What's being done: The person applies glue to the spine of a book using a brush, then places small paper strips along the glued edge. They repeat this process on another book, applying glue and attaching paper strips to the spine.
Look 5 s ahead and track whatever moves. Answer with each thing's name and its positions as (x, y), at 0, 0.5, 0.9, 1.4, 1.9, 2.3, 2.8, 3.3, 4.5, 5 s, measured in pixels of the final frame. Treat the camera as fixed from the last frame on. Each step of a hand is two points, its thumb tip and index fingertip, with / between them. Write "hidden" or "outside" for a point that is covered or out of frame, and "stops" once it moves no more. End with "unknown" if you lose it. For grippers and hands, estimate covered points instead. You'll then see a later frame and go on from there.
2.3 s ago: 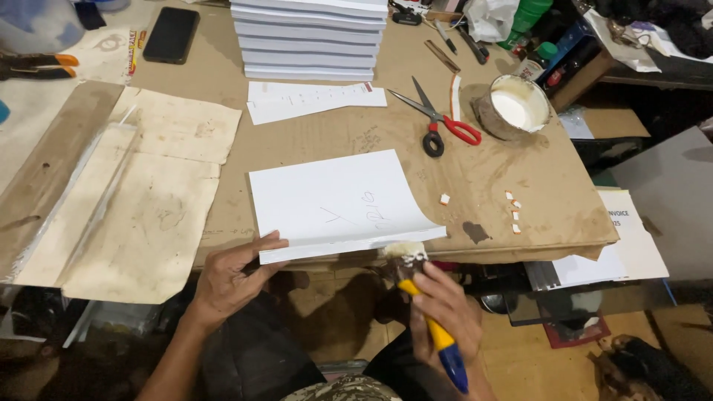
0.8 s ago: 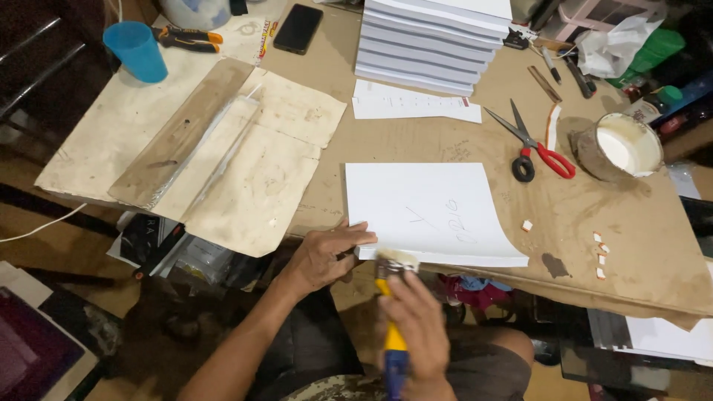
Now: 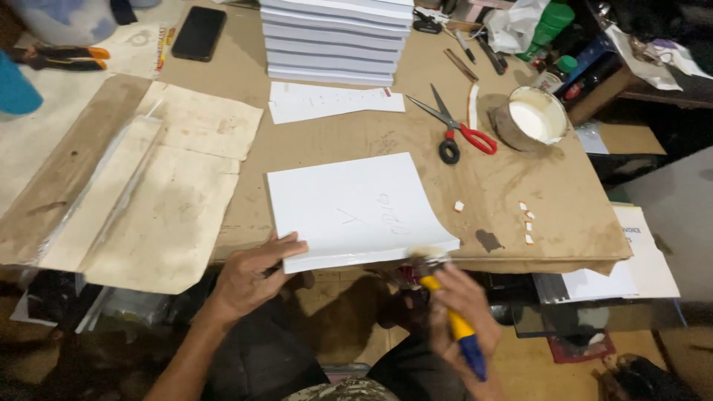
white book block with handwriting: (354, 213) (351, 209) (350, 202) (347, 196) (362, 204) (373, 220) (376, 221) (357, 214) stops
glue brush with yellow and blue handle: (448, 306) (613, 230) (524, 252) (545, 247) (442, 334) (351, 364) (357, 381) (595, 190) (563, 166) (563, 166)
small white strip with orange edge: (458, 206) (458, 206) (458, 206) (458, 206) (458, 206) (458, 206) (458, 206) (458, 206) (461, 203) (472, 213)
left hand: (289, 270)/(301, 247) (279, 257)/(297, 232) (277, 252)/(294, 227) (284, 240)/(288, 224) (301, 258)/(316, 238) (340, 283)/(352, 269) (348, 283)/(353, 269) (272, 258)/(293, 238) (260, 260)/(286, 234) (400, 267)/(403, 235)
right hand: (441, 303)/(437, 293) (634, 239)/(609, 233) (539, 251)/(527, 244) (555, 241)/(543, 236) (447, 353)/(450, 332) outside/(328, 366) outside (613, 191)/(597, 187) (463, 210)/(463, 199) (480, 219)/(490, 205)

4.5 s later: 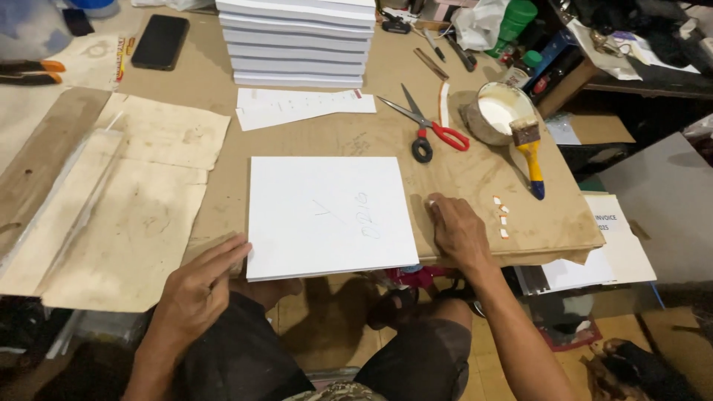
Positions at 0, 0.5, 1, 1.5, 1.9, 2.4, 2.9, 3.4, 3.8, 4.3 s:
small white strip with orange edge: (430, 203) (439, 212) (401, 311) (418, 274) (410, 270) (411, 268) (411, 270) hidden hidden hidden
left hand: (225, 274)/(249, 245) (363, 273)/(365, 240) (400, 312)/(405, 311) (382, 332)/(382, 314) (344, 347)/(347, 332) (339, 351)/(342, 335) (337, 351)/(341, 335) (331, 348)/(334, 331) (327, 347)/(334, 327) (358, 309)/(360, 289)
right hand: (433, 209)/(432, 198) (447, 218)/(456, 203) (410, 318)/(415, 299) (421, 281)/(434, 269) (414, 274)/(427, 263) (413, 272)/(425, 264) (412, 274)/(422, 264) (411, 274)/(421, 256) (431, 219)/(433, 206) (401, 251)/(415, 228)

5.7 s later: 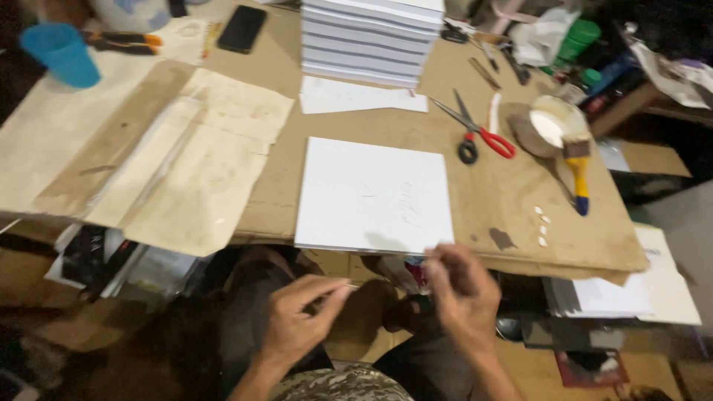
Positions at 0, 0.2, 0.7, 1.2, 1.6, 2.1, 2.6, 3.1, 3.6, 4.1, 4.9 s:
small white strip with orange edge: (353, 286) (317, 281) (308, 252) (300, 227) (297, 243) (301, 244) stops
left hand: (346, 293)/(348, 281) (311, 283)/(314, 273) (307, 225)/(312, 226) (294, 229)/(295, 223) (294, 251)/(295, 241) (298, 249)/(300, 239) stops
right hand: (431, 264)/(435, 249) (480, 201)/(480, 195) (447, 187)/(448, 171) (450, 190)/(459, 176) (455, 190)/(460, 178) stops

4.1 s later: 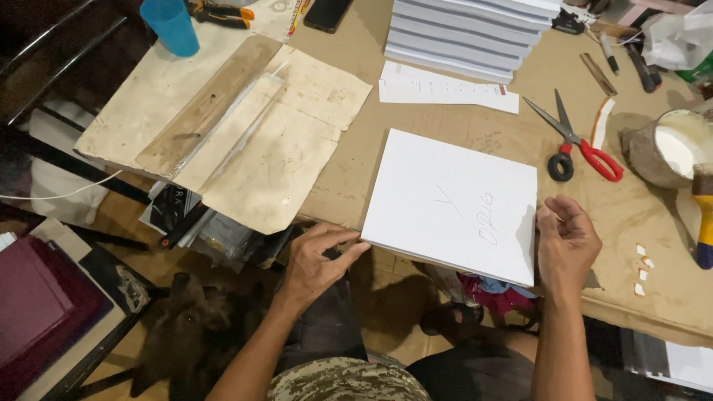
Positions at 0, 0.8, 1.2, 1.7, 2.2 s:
left hand: (365, 247)/(359, 235) (362, 245)/(360, 236) (364, 242)/(362, 236) (375, 246)/(366, 234) (386, 123)/(393, 112)

